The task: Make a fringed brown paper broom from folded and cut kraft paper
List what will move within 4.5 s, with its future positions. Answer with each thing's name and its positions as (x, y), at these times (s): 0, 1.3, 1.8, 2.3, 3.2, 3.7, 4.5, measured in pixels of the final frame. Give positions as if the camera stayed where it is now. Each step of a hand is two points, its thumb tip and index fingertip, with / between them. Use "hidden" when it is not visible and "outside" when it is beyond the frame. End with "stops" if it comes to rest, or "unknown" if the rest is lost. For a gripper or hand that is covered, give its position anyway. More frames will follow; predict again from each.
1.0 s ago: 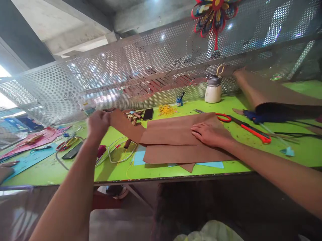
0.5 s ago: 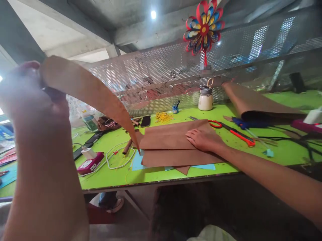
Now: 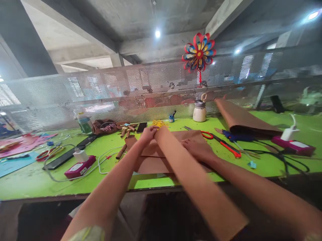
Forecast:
brown kraft paper strip: (194, 177) (167, 182) (174, 165) (175, 147) (163, 147) stops
left hand: (159, 129)/(160, 129) (153, 135)/(153, 135) (162, 141)/(162, 143) (163, 142)/(163, 141) (160, 140)/(164, 136) stops
right hand: (182, 149)/(180, 145) (172, 168)/(162, 163) (171, 158)/(165, 158) (167, 163)/(171, 167) (170, 142)/(171, 145) (169, 142)/(169, 146) (166, 140)/(169, 138)

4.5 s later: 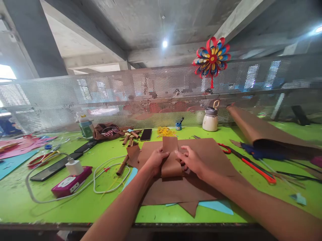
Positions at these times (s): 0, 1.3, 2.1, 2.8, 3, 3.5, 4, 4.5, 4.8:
brown kraft paper strip: (171, 158) (170, 157) (163, 156) (175, 177) (177, 172) (167, 161) (169, 153) (174, 150) (176, 153)
left hand: (172, 154)/(173, 146) (165, 145)/(168, 144) (156, 141)/(159, 140) (165, 148)/(169, 148) (163, 148)/(167, 148) unknown
right hand: (177, 152)/(180, 149) (177, 162)/(181, 166) (177, 175)/(181, 176) (178, 173)/(171, 173) (178, 178)/(172, 175) (180, 176)/(185, 183) (180, 159)/(183, 167) (180, 158)/(184, 166) (178, 164)/(183, 171)

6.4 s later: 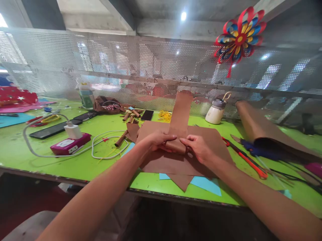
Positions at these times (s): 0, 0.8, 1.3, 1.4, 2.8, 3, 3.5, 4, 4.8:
brown kraft paper strip: (179, 125) (187, 133) (191, 130) (191, 130) (186, 123) (183, 125) (179, 139) (182, 137) (177, 130)
left hand: (178, 138)/(177, 141) (183, 146)/(180, 147) (183, 148)/(184, 146) (183, 148)/(184, 147) (182, 138)/(181, 138) (182, 136)/(182, 135) (182, 138)/(181, 137) (175, 129)/(176, 127) (172, 128)/(172, 128)
right hand: (180, 140)/(185, 144) (190, 130)/(189, 128) (193, 127)/(193, 129) (193, 127)/(193, 129) (183, 138)/(182, 139) (181, 139)/(181, 141) (180, 139)/(178, 137) (176, 145)/(176, 145) (176, 143)/(175, 144)

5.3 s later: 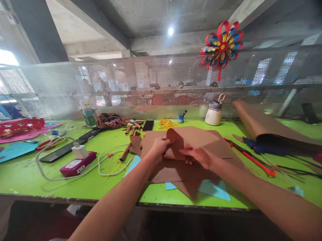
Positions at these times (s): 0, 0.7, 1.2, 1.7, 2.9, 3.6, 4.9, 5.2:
brown kraft paper strip: (179, 143) (183, 142) (188, 156) (186, 155) (188, 156) (188, 159) (172, 146) (172, 150)
left hand: (176, 140)/(175, 140) (180, 152)/(180, 152) (176, 160)/(171, 162) (175, 160)/(171, 157) (173, 197)/(174, 188) (173, 196)/(175, 185) (175, 177)/(171, 168) (172, 171)/(166, 158)
right hand: (180, 149)/(178, 152) (184, 146)/(184, 150) (185, 181)/(175, 178) (183, 182)/(171, 180) (186, 187)/(171, 180) (193, 186)/(175, 181) (180, 141)/(175, 133) (177, 143)/(176, 135)

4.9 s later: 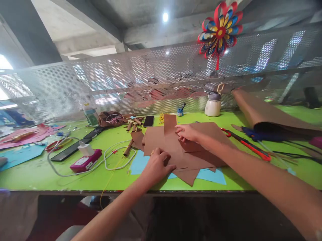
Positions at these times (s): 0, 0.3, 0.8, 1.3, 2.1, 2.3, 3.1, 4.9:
brown kraft paper strip: (172, 139) (171, 143) (178, 148) (182, 138) (183, 139) (184, 136) (180, 139) (168, 144)
red and yellow handled scissors: (226, 132) (226, 132) (226, 132) (226, 132) (226, 132) (226, 132) (216, 126) hidden
left hand: (175, 167)/(171, 160) (172, 162)/(167, 151) (173, 151)/(168, 143) (174, 139)/(170, 138) (173, 144)/(169, 144) (171, 144)/(168, 143) (170, 145)/(167, 144) (162, 138)/(158, 143)
right hand: (179, 134)/(174, 127) (176, 137)/(175, 128) (179, 133)/(183, 120) (197, 138)/(197, 130) (210, 136)/(207, 136) (247, 125)/(245, 129) (217, 134)/(210, 127) unknown

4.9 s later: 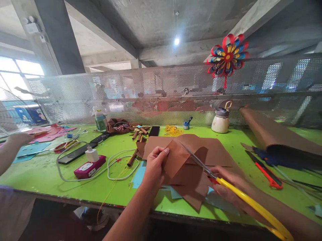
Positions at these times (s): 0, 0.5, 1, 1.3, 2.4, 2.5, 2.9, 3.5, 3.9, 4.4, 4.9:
brown kraft paper strip: (176, 157) (177, 157) (179, 157) (181, 154) (183, 157) (183, 157) (180, 161) (174, 161) (175, 160) (176, 161) (173, 159)
red and yellow handled scissors: hidden (216, 179) (217, 181) (218, 181) (211, 181) (212, 180) (210, 181) (238, 157) (245, 157) (260, 169) (260, 169)
rectangular brown paper piece: hidden hidden hidden hidden hidden hidden (197, 149) (233, 176) (233, 176) (229, 175) (238, 155)

